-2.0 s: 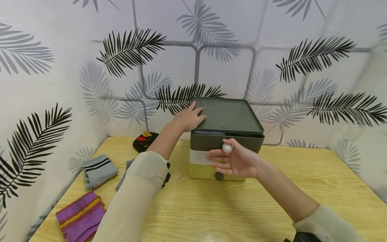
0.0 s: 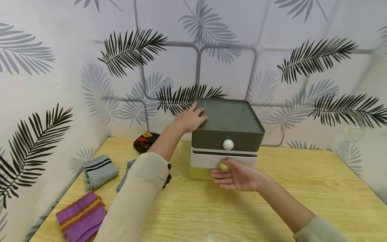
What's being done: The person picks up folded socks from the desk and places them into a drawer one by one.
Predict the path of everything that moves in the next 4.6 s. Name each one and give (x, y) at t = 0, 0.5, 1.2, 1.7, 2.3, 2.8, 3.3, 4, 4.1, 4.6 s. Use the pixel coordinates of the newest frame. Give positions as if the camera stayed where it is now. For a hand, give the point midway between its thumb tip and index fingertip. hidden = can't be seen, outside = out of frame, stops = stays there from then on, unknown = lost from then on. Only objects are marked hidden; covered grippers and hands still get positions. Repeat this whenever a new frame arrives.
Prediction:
white drawer with yellow-green knob: (223, 160) (226, 167) (228, 179) (228, 184) stops
right hand: (216, 163) (218, 175) (222, 200) (222, 208) (225, 217) (252, 150) (248, 108) (244, 112) stops

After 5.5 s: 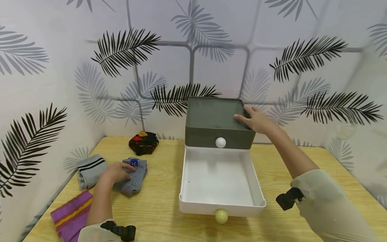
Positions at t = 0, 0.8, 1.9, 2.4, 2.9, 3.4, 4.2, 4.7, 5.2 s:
gray folded socks with blue LC label: (132, 177) (142, 177) (154, 163) (161, 151) (181, 149) (219, 169) (232, 177) (235, 180) (236, 183)
left hand: (139, 170) (150, 165) (156, 154) (159, 143) (176, 141) (211, 156) (226, 166) (231, 170) (229, 176)

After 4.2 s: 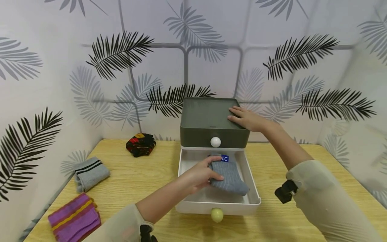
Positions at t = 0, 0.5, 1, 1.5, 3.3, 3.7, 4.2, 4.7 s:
purple folded socks with orange stripes: (74, 218) (74, 218) (74, 218) (74, 218) (89, 217) (121, 193) (133, 179) (132, 179)
left hand: (222, 165) (226, 169) (225, 175) (219, 170) (111, 196) (140, 180) (147, 167) (140, 169)

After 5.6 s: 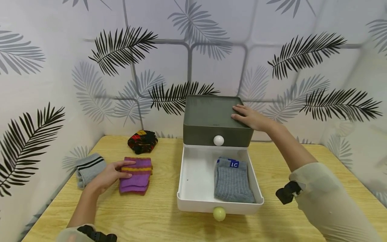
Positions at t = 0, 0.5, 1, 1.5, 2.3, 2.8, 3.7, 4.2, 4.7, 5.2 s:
purple folded socks with orange stripes: (135, 175) (142, 177) (145, 178) (147, 168) (183, 164) (205, 171) (209, 178) (205, 177) stops
left hand: (140, 164) (145, 166) (147, 167) (146, 159) (177, 153) (198, 158) (205, 173) (210, 167) (225, 227) (231, 210)

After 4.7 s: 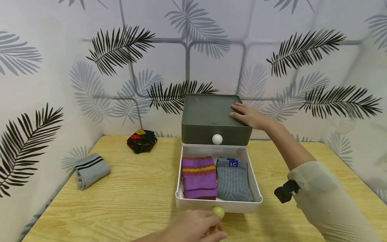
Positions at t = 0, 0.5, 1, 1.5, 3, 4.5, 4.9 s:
white drawer with yellow-green knob: (218, 179) (218, 179) (218, 179) (217, 175) (215, 156) stops
left hand: (223, 226) (229, 209) (229, 203) (228, 190) (224, 156) (219, 166) (220, 169)

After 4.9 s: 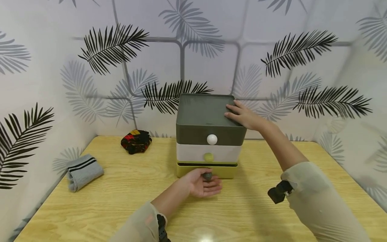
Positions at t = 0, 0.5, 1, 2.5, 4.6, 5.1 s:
yellow-green drawer with dark knob: (207, 171) (207, 176) (208, 184) (210, 194) stops
left hand: (215, 169) (215, 179) (216, 195) (216, 224) (94, 162) (93, 163)

